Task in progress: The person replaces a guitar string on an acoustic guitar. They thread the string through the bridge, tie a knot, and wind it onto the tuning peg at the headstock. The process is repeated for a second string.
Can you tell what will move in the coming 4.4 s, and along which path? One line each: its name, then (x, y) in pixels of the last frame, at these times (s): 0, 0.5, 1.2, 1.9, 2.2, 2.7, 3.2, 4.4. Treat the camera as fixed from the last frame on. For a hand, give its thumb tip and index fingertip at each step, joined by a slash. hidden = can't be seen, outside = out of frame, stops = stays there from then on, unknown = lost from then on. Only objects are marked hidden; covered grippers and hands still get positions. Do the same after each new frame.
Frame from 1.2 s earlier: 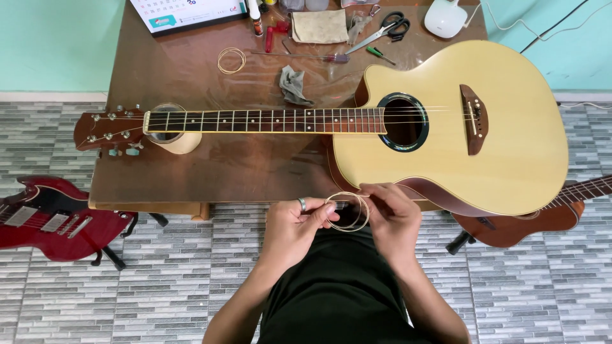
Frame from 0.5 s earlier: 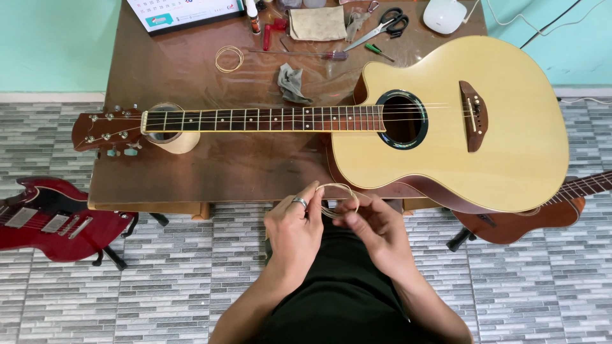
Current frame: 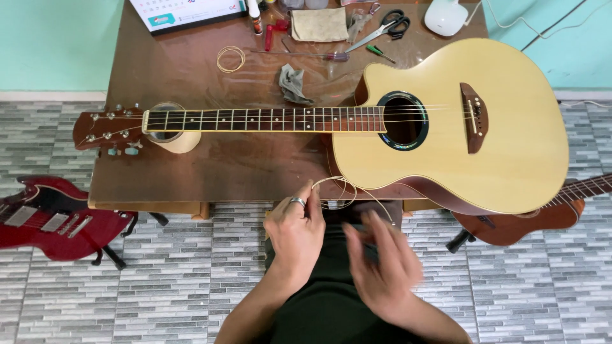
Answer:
coiled bronze guitar string: (336, 193) (346, 197) (342, 197) (340, 207) (346, 216) (346, 213) (339, 206) (248, 88)
left hand: (315, 186)/(309, 181) (332, 202)/(328, 194) (325, 198)/(329, 192) (329, 207)/(335, 205) (330, 213)/(333, 204) (330, 207)/(336, 201) (334, 220)/(335, 205) (288, 208)/(297, 208)
right hand: (355, 223)/(372, 216) (363, 190)/(352, 181) (382, 184)/(382, 179) (366, 196)/(363, 191) (364, 210)/(350, 200) (359, 228)/(355, 206) (359, 212)/(355, 203) (260, 84)/(251, 57)

